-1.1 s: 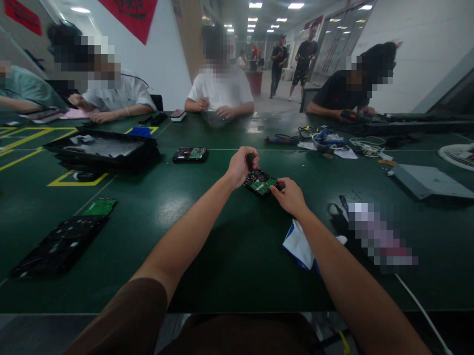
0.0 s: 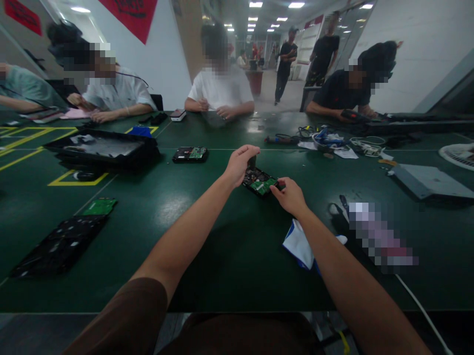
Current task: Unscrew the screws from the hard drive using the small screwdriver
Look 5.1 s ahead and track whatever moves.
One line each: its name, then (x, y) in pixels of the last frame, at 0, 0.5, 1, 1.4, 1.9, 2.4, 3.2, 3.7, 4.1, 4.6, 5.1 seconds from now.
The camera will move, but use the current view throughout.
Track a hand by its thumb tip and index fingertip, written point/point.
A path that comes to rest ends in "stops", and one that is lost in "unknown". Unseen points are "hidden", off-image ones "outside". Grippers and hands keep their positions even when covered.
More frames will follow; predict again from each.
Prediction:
left hand: (259, 147)/(257, 152) (259, 148)/(256, 153) (258, 147)/(254, 152) (256, 147)/(256, 152) (254, 147)/(258, 153) (264, 157)/(263, 145) (262, 158)/(261, 149) (255, 155)/(260, 141) (262, 159)/(260, 149) (259, 159)/(265, 144) (266, 157)/(264, 153)

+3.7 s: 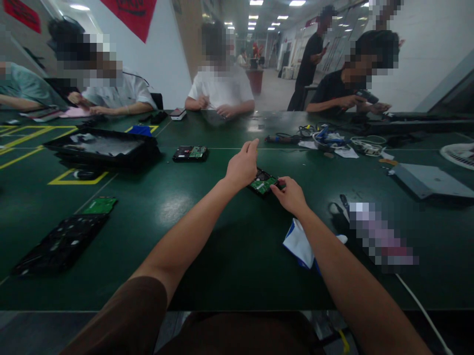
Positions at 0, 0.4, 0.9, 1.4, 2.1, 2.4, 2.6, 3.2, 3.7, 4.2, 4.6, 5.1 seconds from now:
left hand: (256, 154)/(260, 140) (262, 158)/(260, 148) (259, 158)/(265, 143) (266, 156)/(264, 152) (258, 154)/(259, 144) (257, 155)/(259, 142) (260, 156)/(257, 146) (266, 154)/(267, 151) (266, 157)/(261, 148) (262, 155)/(265, 146) (261, 156)/(263, 141) (259, 157)/(266, 145)

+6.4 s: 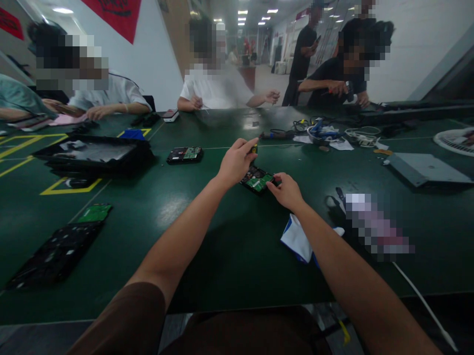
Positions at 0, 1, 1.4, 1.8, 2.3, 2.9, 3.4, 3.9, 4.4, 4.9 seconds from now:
left hand: (254, 154)/(260, 140) (254, 154)/(251, 139) (253, 152)/(254, 143) (248, 152)/(251, 137) (254, 152)/(251, 143) (253, 153)/(251, 141) (248, 151)/(252, 138) (251, 151)/(248, 139) (249, 149)/(250, 140) (250, 151)/(252, 141)

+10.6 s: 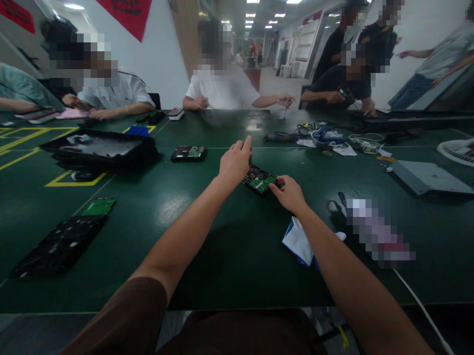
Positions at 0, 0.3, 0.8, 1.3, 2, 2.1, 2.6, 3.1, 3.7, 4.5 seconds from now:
left hand: (249, 153)/(253, 137) (257, 154)/(250, 143) (254, 154)/(256, 140) (256, 155)/(254, 143) (254, 154)/(250, 141) (257, 154)/(250, 141) (258, 153)/(260, 148) (256, 152)/(263, 143) (260, 154)/(262, 150) (257, 153)/(254, 143)
right hand: (271, 184)/(276, 178) (271, 184)/(276, 178) (271, 184)/(276, 179) (271, 184)/(276, 179) (271, 184)/(276, 178) (271, 184)/(276, 178) (271, 184)/(276, 178) (272, 184)/(273, 178) (260, 196)/(270, 181) (268, 184)/(271, 180)

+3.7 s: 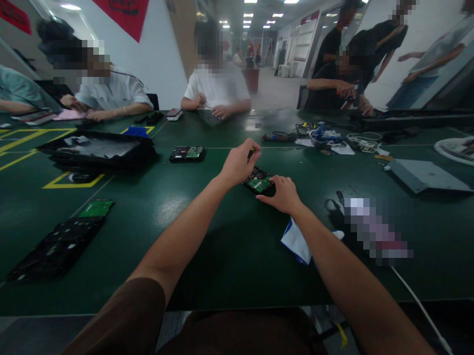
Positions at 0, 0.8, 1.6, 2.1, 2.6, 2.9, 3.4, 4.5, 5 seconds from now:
left hand: (258, 154)/(260, 150) (255, 153)/(252, 143) (249, 151)/(253, 139) (254, 151)/(255, 143) (249, 151)/(247, 139) (253, 152)/(248, 142) (247, 151)/(254, 139) (250, 151)/(256, 140) (254, 155)/(255, 144)
right hand: (258, 195)/(269, 180) (266, 184)/(270, 179) (267, 183)/(273, 175) (267, 184)/(273, 175) (267, 184)/(271, 175) (267, 184)/(270, 175) (267, 182)/(270, 173) (268, 183)/(270, 174) (263, 188)/(270, 174)

